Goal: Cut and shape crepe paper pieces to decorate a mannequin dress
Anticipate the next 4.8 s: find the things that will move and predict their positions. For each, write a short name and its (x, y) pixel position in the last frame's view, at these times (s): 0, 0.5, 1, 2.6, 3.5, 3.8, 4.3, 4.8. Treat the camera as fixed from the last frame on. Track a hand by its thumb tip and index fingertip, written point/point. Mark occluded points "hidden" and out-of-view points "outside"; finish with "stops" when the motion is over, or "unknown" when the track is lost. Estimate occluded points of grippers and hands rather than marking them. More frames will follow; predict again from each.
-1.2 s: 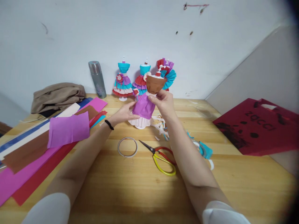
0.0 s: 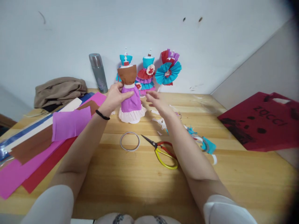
mini mannequin in brown and purple dress: (130, 95) (124, 91) (124, 92) (115, 97) (114, 96) (116, 97) (116, 97) (119, 98)
scissors with red and yellow handles: (161, 151) (161, 151) (161, 151) (164, 145) (154, 128) stops
left hand: (134, 93)/(133, 87) (127, 88)/(125, 82) (128, 89)/(124, 84) (110, 89)/(118, 83) (107, 92)/(117, 85) (111, 91)/(119, 86) (112, 92)/(120, 85) (115, 93)/(122, 87)
right hand: (143, 93)/(144, 94) (138, 103)/(138, 101) (139, 105)/(138, 101) (165, 147)/(157, 143) (146, 133)/(145, 124) stops

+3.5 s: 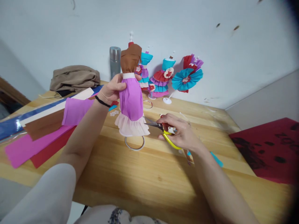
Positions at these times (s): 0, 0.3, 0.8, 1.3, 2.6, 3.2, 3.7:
left hand: (127, 86)/(135, 81) (131, 86)/(137, 82) (132, 87)/(138, 82) (134, 88)/(139, 84) (133, 82)/(137, 78) (134, 82)/(137, 77) (136, 87)/(142, 82)
right hand: (155, 135)/(156, 126) (156, 136)/(156, 127) (156, 136)/(156, 127) (156, 136)/(156, 127) (157, 129)/(157, 122) (157, 128)/(157, 123) (157, 127)/(157, 123)

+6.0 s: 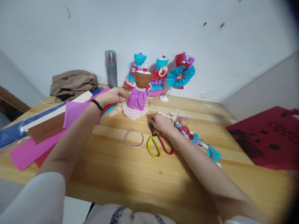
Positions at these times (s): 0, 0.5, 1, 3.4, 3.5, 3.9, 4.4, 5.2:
scissors with red and yellow handles: (157, 139) (157, 139) (157, 139) (160, 131) (161, 138) (159, 140) (157, 139) (152, 143)
left hand: (127, 101)/(127, 100) (125, 104)/(126, 102) (127, 101)/(127, 93) unknown
right hand: (151, 120)/(150, 122) (165, 114)/(170, 121) (161, 134)/(160, 133) (156, 134)/(156, 125) (157, 139)/(159, 135) (157, 139)/(160, 136) (154, 137)/(158, 132) (146, 121)/(147, 127)

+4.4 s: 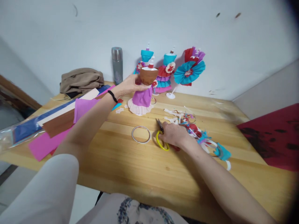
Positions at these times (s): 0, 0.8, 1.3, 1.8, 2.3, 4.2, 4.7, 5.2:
small purple crepe paper piece: (86, 110) (86, 110) (86, 110) (93, 111) (115, 139) (96, 117) stops
brown crepe paper sheet: (67, 120) (67, 120) (67, 120) (67, 120) (67, 120) (110, 97) (123, 145) (136, 140)
left hand: (147, 89)/(149, 83) (125, 94)/(118, 107) (125, 116)/(120, 118) (97, 106)/(92, 109) (124, 135)/(119, 136) (115, 97)/(115, 100) (138, 124)/(139, 126) (149, 132)/(150, 130)
right hand: (159, 134)/(163, 129) (152, 118)/(153, 124) (145, 125)/(147, 129) (143, 126)/(143, 129) (143, 127)/(145, 131) (140, 134)/(140, 135) (152, 119)/(154, 124) (160, 116)/(158, 106)

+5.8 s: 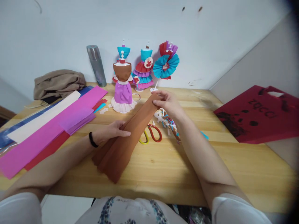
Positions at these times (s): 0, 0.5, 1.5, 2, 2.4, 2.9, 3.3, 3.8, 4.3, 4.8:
brown crepe paper sheet: (129, 136) (136, 130) (118, 144) (110, 150) (112, 151) (112, 151) (117, 155) (115, 151) (104, 131) (104, 129)
left hand: (133, 134)/(137, 132) (133, 138)/(138, 135) (130, 128)/(136, 121) (105, 100)/(129, 108) (109, 110)/(123, 108) (111, 116)/(112, 107) (110, 121)/(115, 119) (112, 125)/(114, 119) (98, 114)/(98, 112) (109, 121)/(112, 119)
right hand: (151, 102)/(150, 94) (158, 95)/(159, 89) (142, 108)/(139, 99) (135, 117)/(131, 112) (127, 123)/(125, 118) (120, 133)/(121, 126) unknown

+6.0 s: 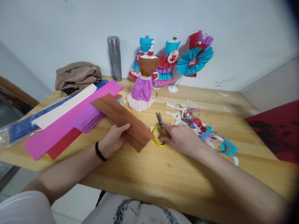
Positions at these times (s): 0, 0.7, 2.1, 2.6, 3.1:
scissors with red and yellow handles: (162, 129) (187, 134) (174, 135) hidden hidden
right hand: (164, 135)/(164, 130) (175, 138)/(171, 128) (162, 132)/(161, 134) unknown

